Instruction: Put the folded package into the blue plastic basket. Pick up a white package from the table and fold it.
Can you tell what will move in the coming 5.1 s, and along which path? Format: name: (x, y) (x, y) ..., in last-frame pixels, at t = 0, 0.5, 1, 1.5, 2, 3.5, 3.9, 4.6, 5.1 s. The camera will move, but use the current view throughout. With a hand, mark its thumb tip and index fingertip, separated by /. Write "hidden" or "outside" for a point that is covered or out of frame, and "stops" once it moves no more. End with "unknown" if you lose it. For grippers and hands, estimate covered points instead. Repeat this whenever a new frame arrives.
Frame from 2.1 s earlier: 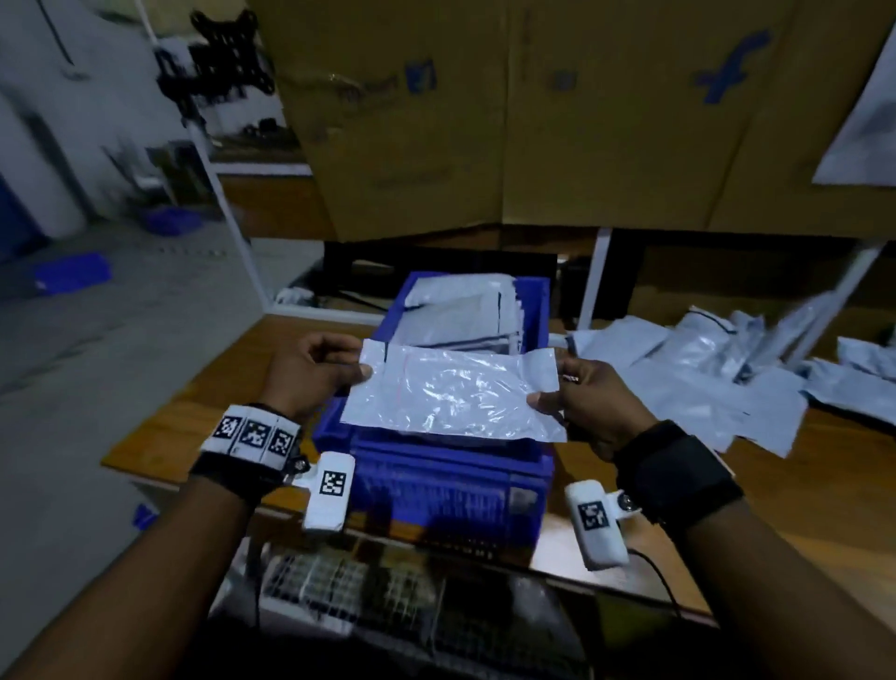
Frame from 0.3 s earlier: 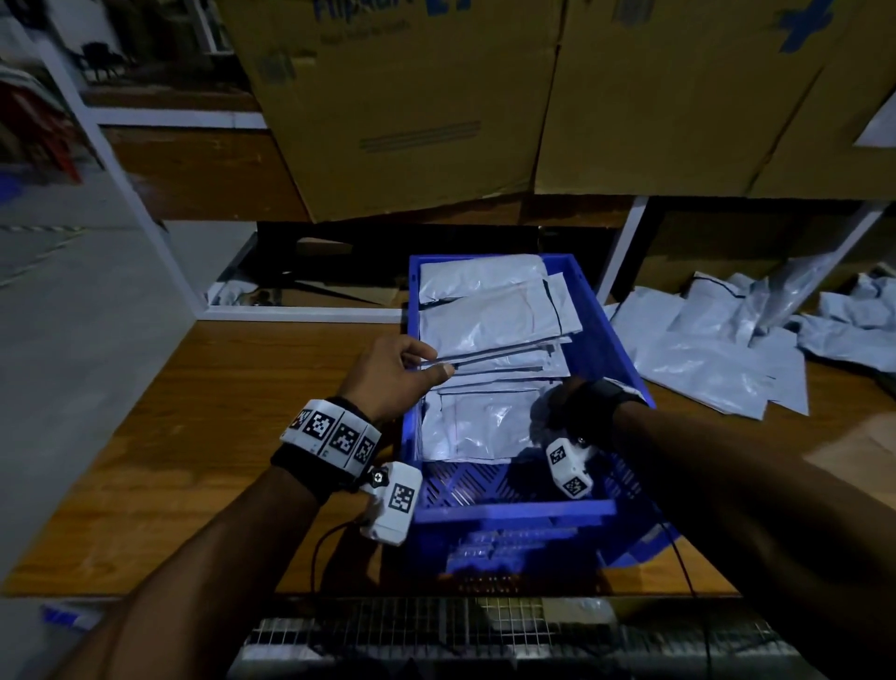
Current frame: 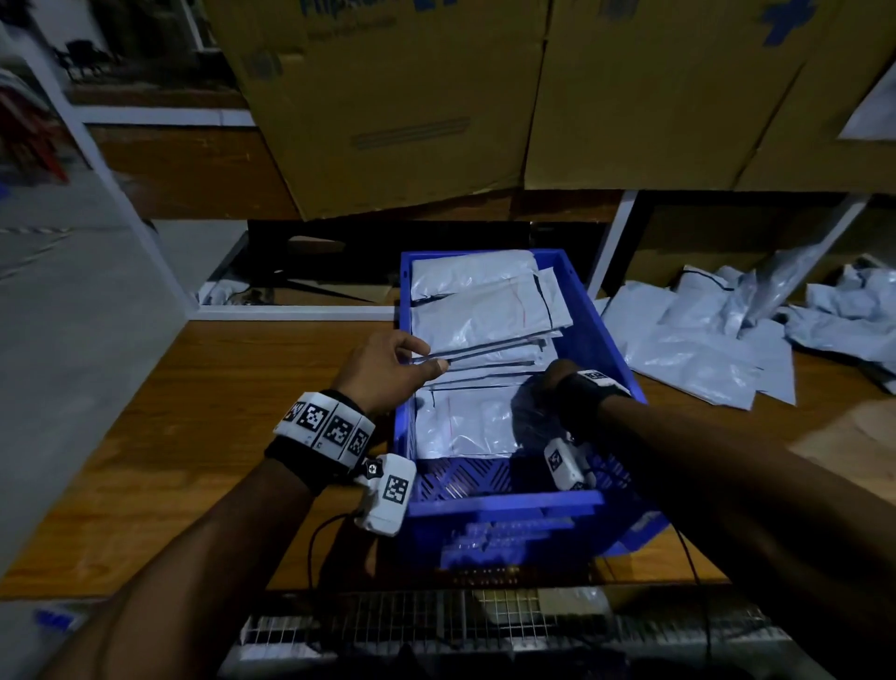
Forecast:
white plastic package: (473, 422) (496, 420) stops
white plastic package: (633, 314) (633, 314) (633, 314) (633, 314) (648, 307) (884, 516) (880, 512) (854, 514) (857, 522)
left hand: (446, 357)/(428, 352) (441, 374)/(422, 365) (561, 391)/(547, 387) outside/(850, 455) (710, 322)/(672, 319) outside outside outside/(871, 478) outside/(877, 476)
right hand: (542, 396)/(546, 400) (503, 403)/(525, 406) (618, 367)/(628, 374) outside (821, 373)/(823, 380) outside outside outside outside

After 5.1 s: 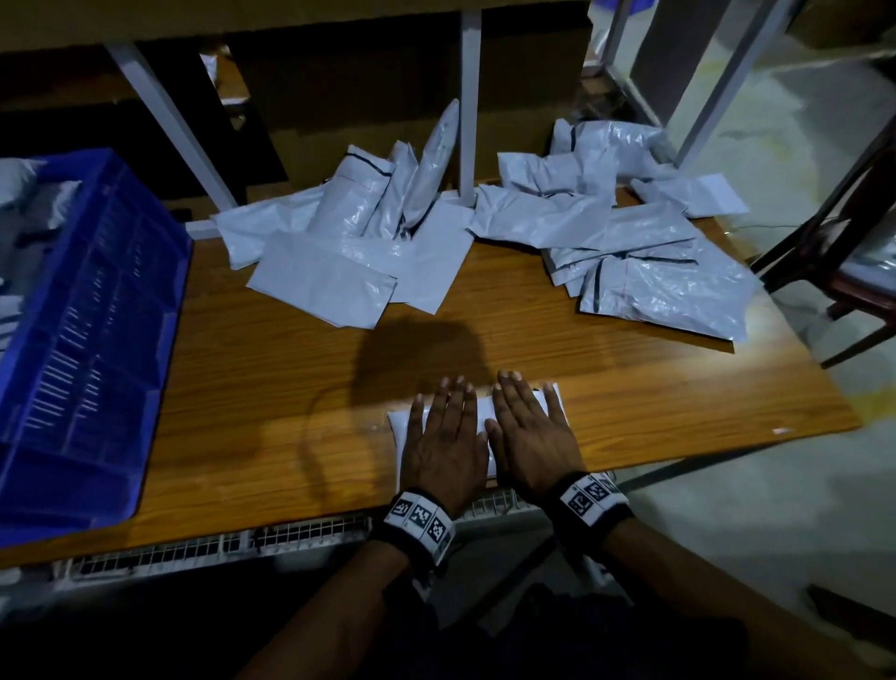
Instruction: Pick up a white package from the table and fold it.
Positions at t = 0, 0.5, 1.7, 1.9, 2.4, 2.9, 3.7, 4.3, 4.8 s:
white plastic package: (482, 432) (484, 428) (466, 456) (467, 457) (469, 444) (469, 440) (470, 437) (485, 455) (425, 420)
left hand: (483, 432)/(467, 391) (483, 434)/(469, 392) (440, 495)/(447, 471) (461, 484)/(451, 451) (471, 452)/(453, 406) (470, 450)/(457, 409) (470, 447)/(459, 408) (480, 457)/(449, 415) (440, 424)/(418, 420)
right hand: (492, 421)/(498, 386) (492, 420)/(501, 384) (535, 485)/(524, 467) (524, 464)/(517, 450) (479, 444)/(483, 408) (479, 441)/(482, 404) (479, 439)/(482, 402) (521, 423)/(520, 401) (489, 457)/(499, 417)

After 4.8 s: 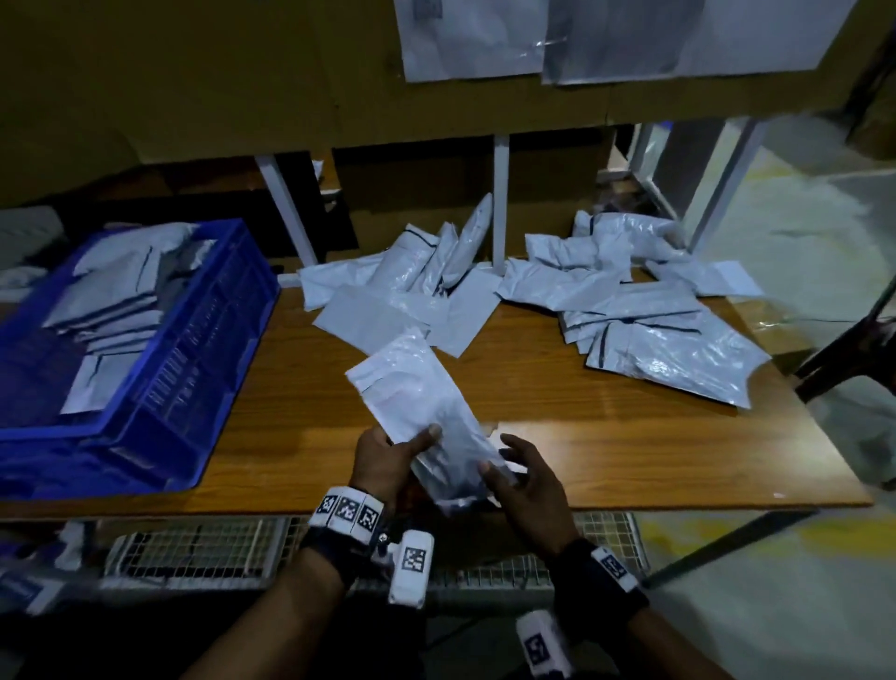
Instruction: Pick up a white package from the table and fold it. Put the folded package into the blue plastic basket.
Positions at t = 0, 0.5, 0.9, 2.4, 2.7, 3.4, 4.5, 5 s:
white plastic package: (424, 416) (250, 424) outside (112, 375) (92, 372) (111, 367) stops
left hand: (441, 433)/(426, 431) (154, 423)/(150, 417) outside outside outside outside (341, 317)/(355, 334) (392, 338)/(370, 302)
right hand: (478, 465)/(495, 438) (318, 434)/(329, 412) (79, 375)/(119, 338) (146, 348)/(175, 343) (136, 344)/(156, 345) (116, 334)/(137, 349) (395, 321)/(413, 309) (382, 307)/(382, 313)

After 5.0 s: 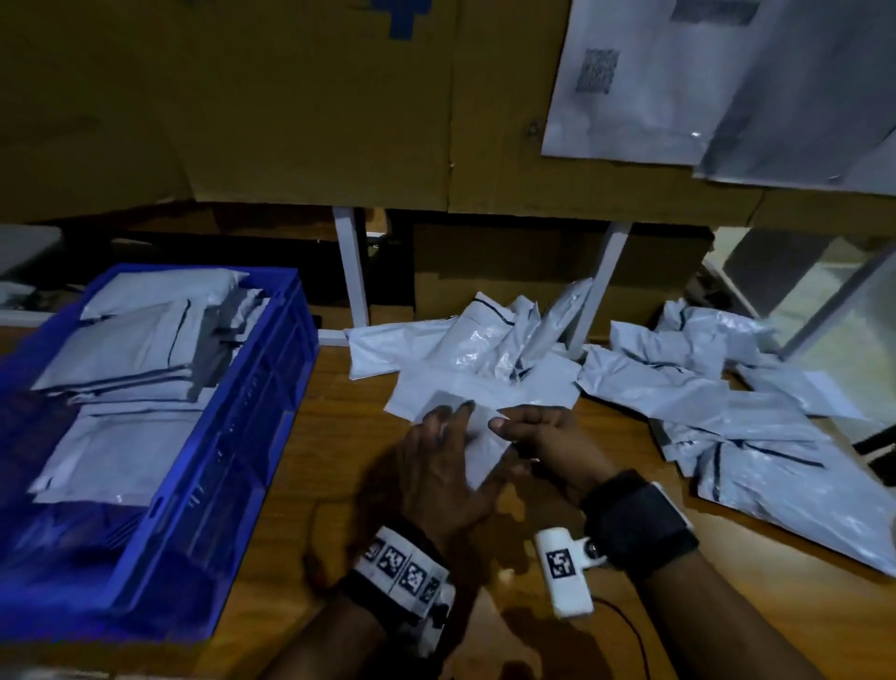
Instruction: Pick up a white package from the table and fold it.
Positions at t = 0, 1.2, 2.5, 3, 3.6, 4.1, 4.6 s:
white plastic package: (473, 437) (559, 607) (565, 603) (565, 603) (565, 627) (548, 631) (540, 620)
left hand: (510, 471)/(471, 410) (475, 623)/(441, 569) (581, 618)/(557, 558) (575, 611)/(555, 557) (525, 609)/(517, 569) outside/(511, 675) (539, 640)/(519, 587)
right hand: (496, 426)/(492, 431) (632, 615)/(656, 588) (591, 610)/(594, 559) (590, 609)/(595, 557) (625, 609)/(616, 589) outside (554, 625)/(557, 575)

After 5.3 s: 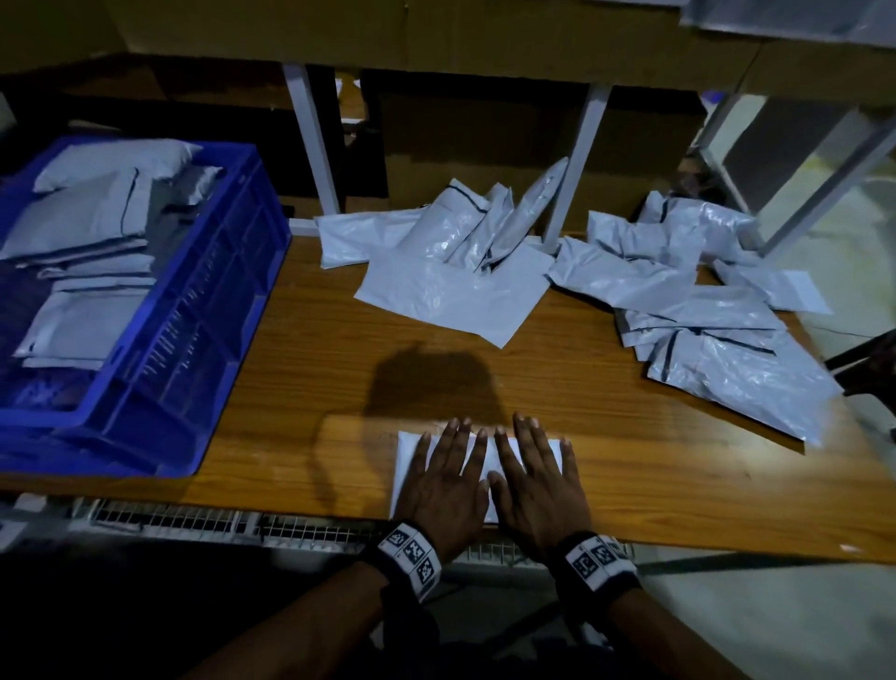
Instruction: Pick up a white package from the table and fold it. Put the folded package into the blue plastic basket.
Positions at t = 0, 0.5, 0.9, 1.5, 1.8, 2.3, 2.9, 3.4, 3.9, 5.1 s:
white plastic package: (483, 472) (481, 472) (426, 487) (17, 453) outside (50, 311) (60, 315) (97, 318) (77, 320) (104, 309)
left hand: (486, 481)/(475, 436) (484, 482)/(453, 425) (388, 479)/(327, 420) outside outside outside outside outside outside (407, 376)/(407, 366)
right hand: (498, 475)/(505, 433) (495, 477)/(505, 448) (458, 491)/(479, 471) (85, 455)/(112, 416) outside/(31, 309) (90, 278)/(105, 280) (114, 297)/(118, 318) (130, 291)/(164, 296) (114, 286)/(150, 291) (511, 386)/(508, 389)

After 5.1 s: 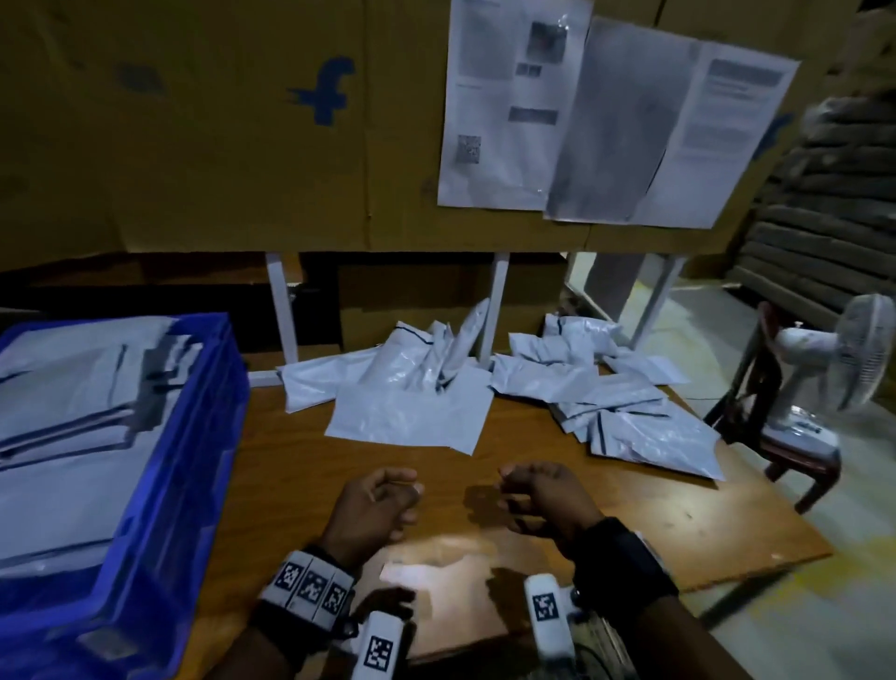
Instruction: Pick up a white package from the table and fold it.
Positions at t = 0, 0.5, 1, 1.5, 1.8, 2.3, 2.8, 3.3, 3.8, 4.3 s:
white plastic package: (465, 339) (465, 339) (480, 337) (539, 521) (532, 566) (516, 547) (514, 556) stops
left hand: (419, 487)/(414, 479) (411, 343)/(409, 342) (426, 364)/(421, 358) (522, 501)/(507, 508) (496, 577)/(469, 556) (521, 549)/(506, 516) (514, 559)/(486, 530) (517, 557)/(489, 525) stops
right hand: (507, 475)/(504, 478) (458, 318)/(469, 347) (483, 324)/(489, 347) (569, 571)/(555, 528) (576, 599)/(566, 544) (526, 548)/(520, 531) (520, 554)/(518, 523) stops

